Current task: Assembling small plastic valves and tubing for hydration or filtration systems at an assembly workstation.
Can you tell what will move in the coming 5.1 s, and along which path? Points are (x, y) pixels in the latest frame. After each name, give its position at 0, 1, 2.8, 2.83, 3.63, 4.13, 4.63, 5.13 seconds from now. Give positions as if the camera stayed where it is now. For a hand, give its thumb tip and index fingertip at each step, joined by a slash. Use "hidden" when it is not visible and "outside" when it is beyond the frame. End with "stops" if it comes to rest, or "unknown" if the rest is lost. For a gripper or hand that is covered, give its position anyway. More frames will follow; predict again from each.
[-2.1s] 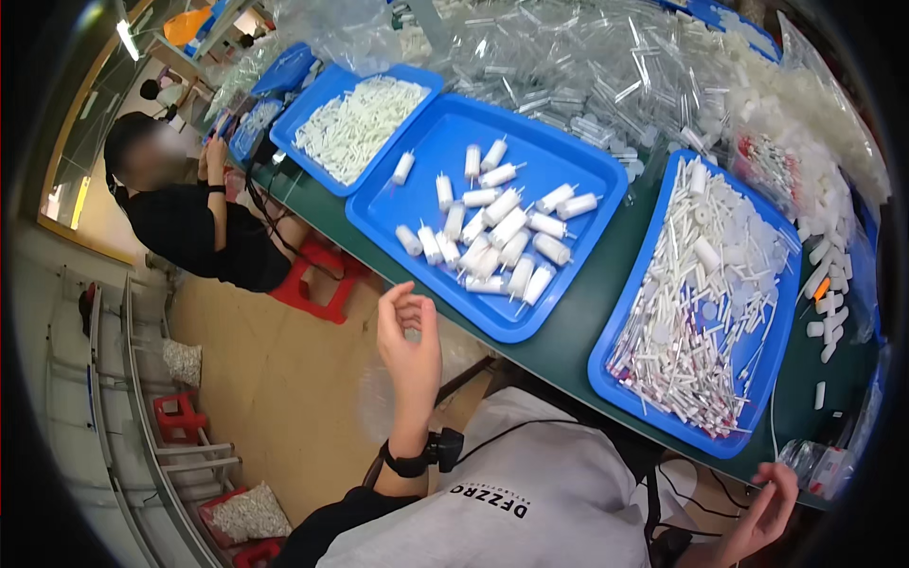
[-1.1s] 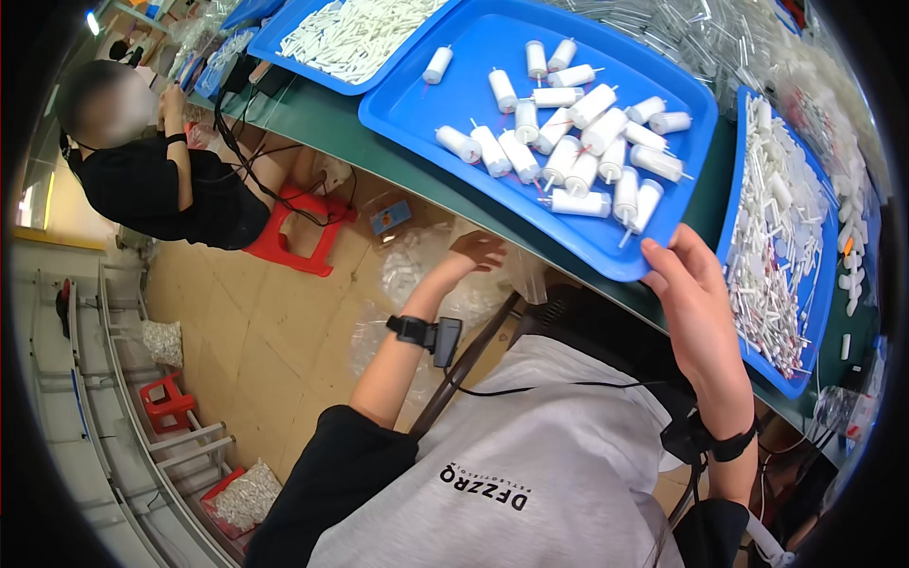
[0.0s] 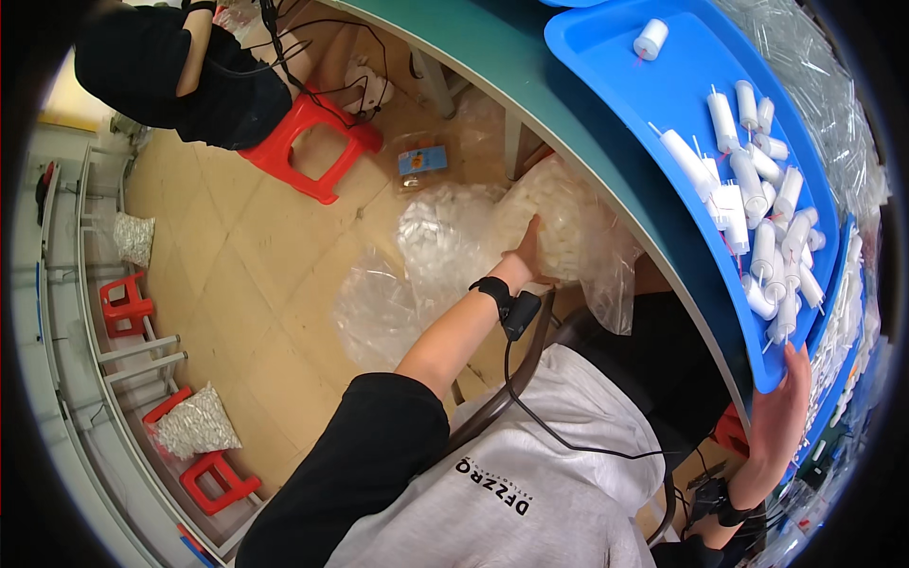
blue plastic tray: (717, 156) (714, 164) (714, 174) (712, 177) (711, 197) (710, 183) (708, 194) (696, 205)
batch of white cylindrical valves: (753, 199) (746, 198) (741, 204) (739, 207) (742, 210) (742, 204) (741, 217) (732, 220)
large clear bag full of white parts: (561, 227) (541, 234) (448, 237) (472, 240) (584, 261) (560, 260) (572, 262) (553, 262)
left hand: (538, 209)/(566, 231) (512, 211)/(508, 207) (316, 243)/(321, 225) (345, 237)/(350, 221) (553, 170)/(549, 139) (524, 202)/(518, 174) (512, 199)/(515, 185) (516, 237)/(517, 222)
right hand: (793, 352)/(785, 328) (785, 345)/(778, 317) (787, 342)/(777, 313) (786, 343)/(775, 313) (777, 346)/(774, 306) (780, 341)/(777, 299) (780, 341)/(778, 300) (778, 357)/(778, 318)

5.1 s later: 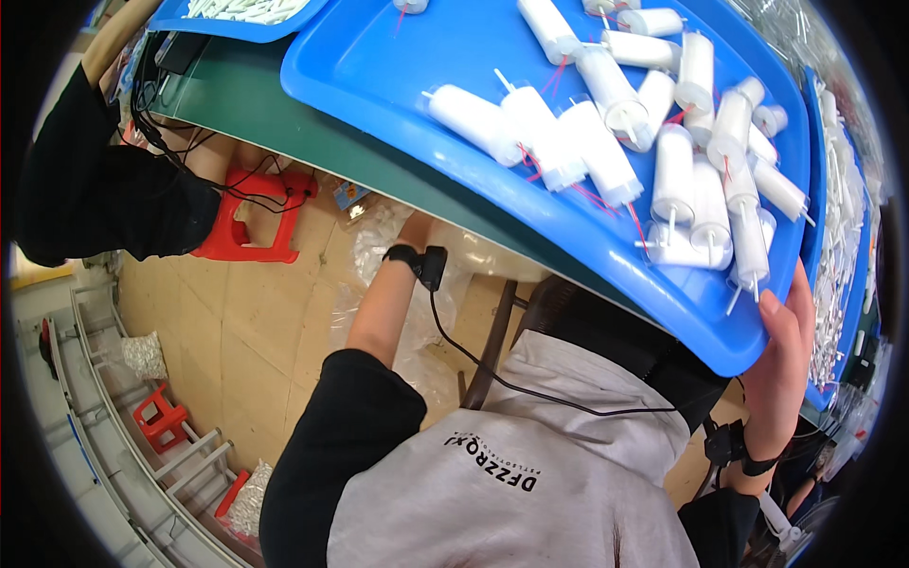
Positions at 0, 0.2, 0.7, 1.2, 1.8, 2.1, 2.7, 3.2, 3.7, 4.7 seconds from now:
blue plastic tray: (596, 142) (589, 138) (575, 123) (568, 119) (571, 131) (568, 123) (530, 118) (384, 312) (355, 347) (430, 275)
batch of white cylindrical valves: (646, 142) (652, 142) (699, 186) (693, 171) (671, 162) (682, 153) (751, 152) (512, 303) (398, 355) (459, 260)
clear bag of white cylinders: (381, 241) (381, 241) (381, 241) (393, 274) (407, 258) (408, 258) (397, 267) hidden hidden (324, 227)
left hand: (461, 233)/(458, 217) (449, 240)/(445, 225) (456, 235)/(444, 224) (396, 296)/(382, 290) (447, 351)/(439, 318) (395, 312)/(393, 307) (362, 299)/(361, 293) (410, 352)/(408, 348) (353, 275)/(352, 272) (267, 223)/(278, 218)
right hand: (766, 295)/(759, 234) (768, 301)/(763, 242) (786, 339)/(793, 282) (783, 324)/(788, 288) (790, 340)/(786, 288) (799, 349)/(798, 288) (836, 373)/(836, 304) (695, 453)/(693, 345) (527, 387)/(503, 342) (550, 247)/(536, 240)

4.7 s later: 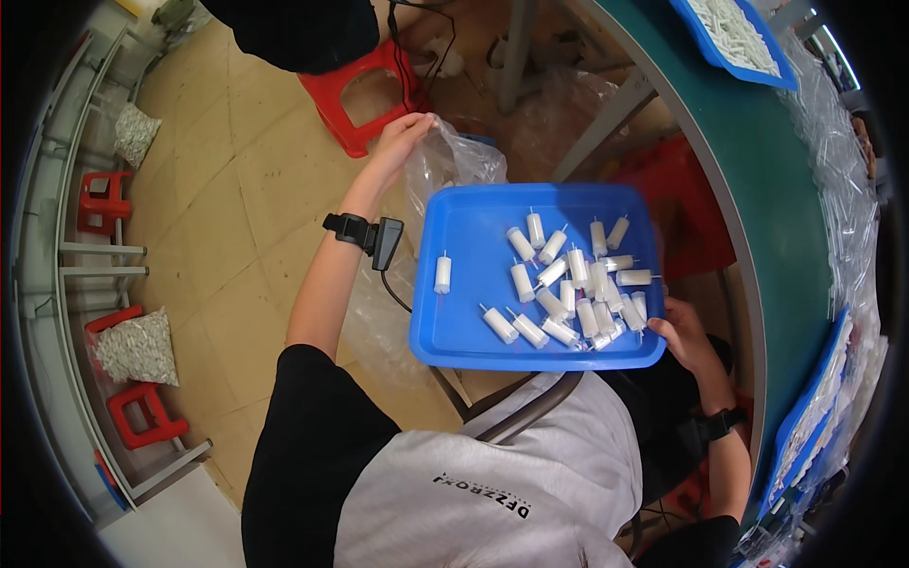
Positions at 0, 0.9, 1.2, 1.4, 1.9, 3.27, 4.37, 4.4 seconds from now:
blue plastic tray: (537, 277) (537, 256) (531, 258) (533, 255) (533, 253) (544, 239) (568, 263) (571, 263)
batch of white cylindrical valves: (571, 284) (542, 249) (527, 244) (529, 238) (528, 237) (511, 253) (510, 290) (510, 290)
clear bag of white cylinders: (457, 163) (444, 200) (434, 206) (435, 199) (440, 198) (455, 237) (450, 247) (451, 246)
left hand: (430, 114)/(438, 120) (429, 210)/(431, 172) (417, 220)/(409, 208) (415, 188)/(426, 194) (446, 170)/(463, 166) (436, 169)/(448, 156) (393, 176)/(410, 166) (393, 179)/(409, 169)
right hand: (648, 323)/(639, 311) (621, 311)/(615, 300) (614, 306)/(607, 294) (618, 307)/(611, 294) (613, 303)/(607, 288) (565, 274)/(579, 262) (628, 314)/(648, 287) (632, 318)/(652, 292)

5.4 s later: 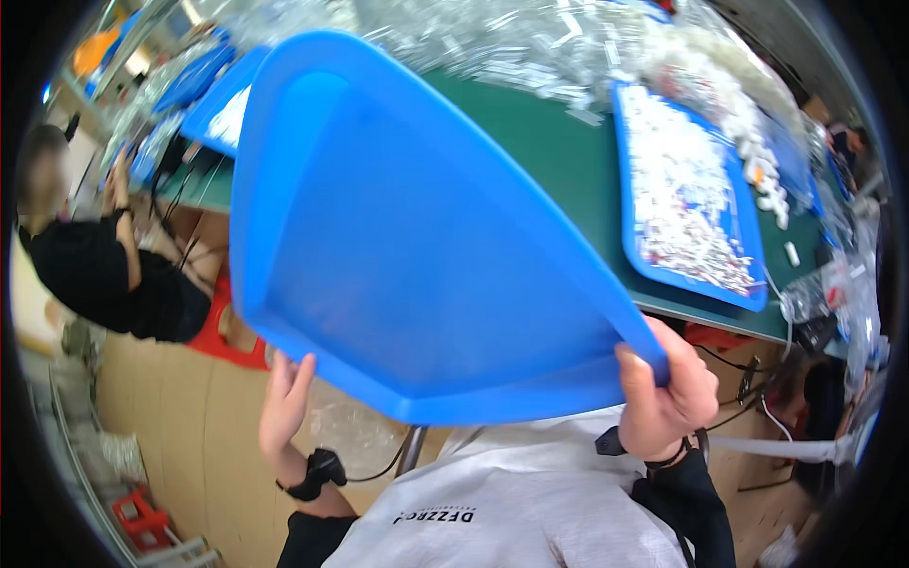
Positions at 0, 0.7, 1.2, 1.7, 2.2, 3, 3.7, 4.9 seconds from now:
blue plastic tray: (419, 256) (413, 251) (364, 199) (381, 190) (402, 179) (413, 176) (408, 169) (497, 144)
black cable hub: hidden hidden (832, 325) (746, 400) (770, 397) (814, 339) (812, 335) hidden
left hand: (307, 359)/(299, 329) (243, 307)/(246, 284) (255, 256)/(259, 249) (330, 208)/(331, 207) (356, 200)/(356, 198) (364, 202)/(364, 199) (350, 215)/(351, 211) (395, 236)/(385, 219)
right hand: (615, 348)/(626, 311) (716, 297)/(706, 272) (744, 268)/(741, 260) (759, 381)/(766, 413) (791, 393)/(782, 390) (834, 328)/(820, 337) (816, 316)/(824, 313) (787, 304)/(816, 300)

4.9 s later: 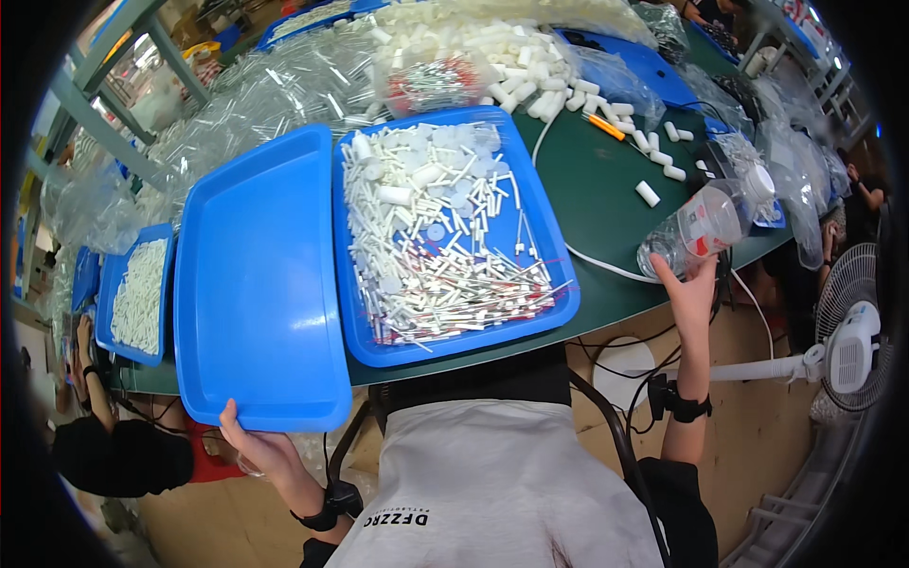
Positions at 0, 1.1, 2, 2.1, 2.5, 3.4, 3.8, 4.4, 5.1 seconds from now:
blue plastic tray: (263, 281) (430, 297) (617, 222) (620, 217) (617, 210) (621, 194) (615, 196) (611, 188) (611, 188)
clear water bottle with red label: (703, 227) (738, 188) stops
white cable: (582, 256) (611, 193) (648, 173) (639, 182) (614, 190) (609, 202) (597, 205) (584, 208) (584, 208)
bunch of clear plastic tubes: hidden hidden hidden hidden (309, 196) (309, 196) (309, 196) (309, 196) (288, 228)
left hand: (222, 404)/(221, 383) (286, 382)/(280, 346) (637, 307)/(634, 296) (645, 300)/(651, 299) (380, 295)/(348, 261) (336, 301)/(315, 276) (338, 292)/(319, 270) (239, 322)/(215, 307) (319, 248)/(258, 193)
right hand: (657, 256)/(706, 225) (655, 215)/(653, 210) (707, 214)/(704, 209) (700, 226)/(698, 221) (667, 252)/(670, 258) (678, 261)/(681, 281) (663, 263)/(669, 276) (669, 269)/(679, 249) (609, 280)/(605, 257)

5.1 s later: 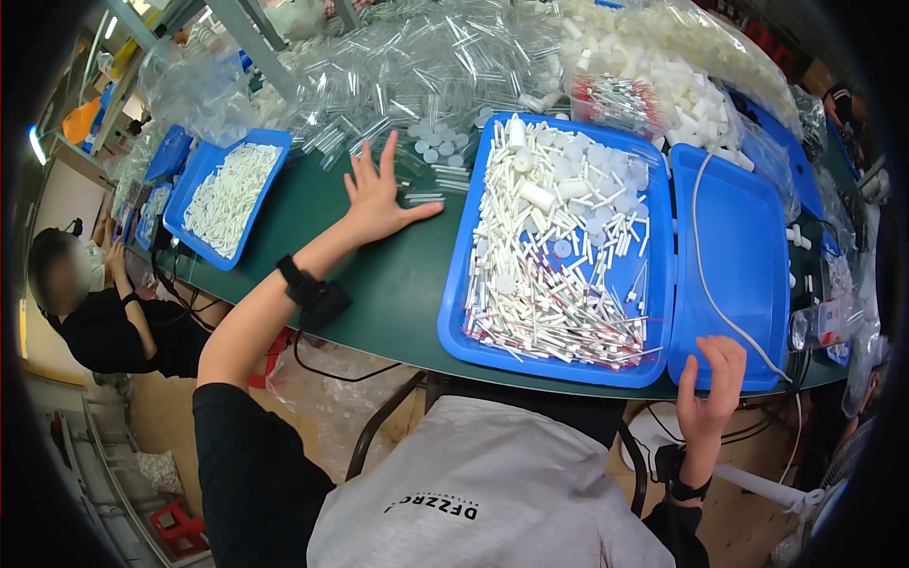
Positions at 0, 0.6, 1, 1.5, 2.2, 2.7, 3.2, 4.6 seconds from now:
bunch of clear plastic tubes: (415, 185) (438, 157) (439, 164) (449, 168) stops
thin metal pin with white collar: hidden hidden hidden hidden hidden (621, 298) (697, 314) (712, 365)
left hand: (434, 212)/(389, 136) (453, 190)/(414, 114) (440, 200)/(404, 124) (429, 203)/(390, 122) outside (492, 551)/(523, 540) (554, 286)/(556, 265) (573, 379)/(587, 328)
right hand: (695, 361)/(703, 340) (698, 367)/(704, 354) (696, 369)/(701, 357) (697, 382)/(701, 373) (633, 339)/(636, 330) (632, 325)/(636, 321) (697, 341)/(707, 321) (674, 361)/(697, 343)

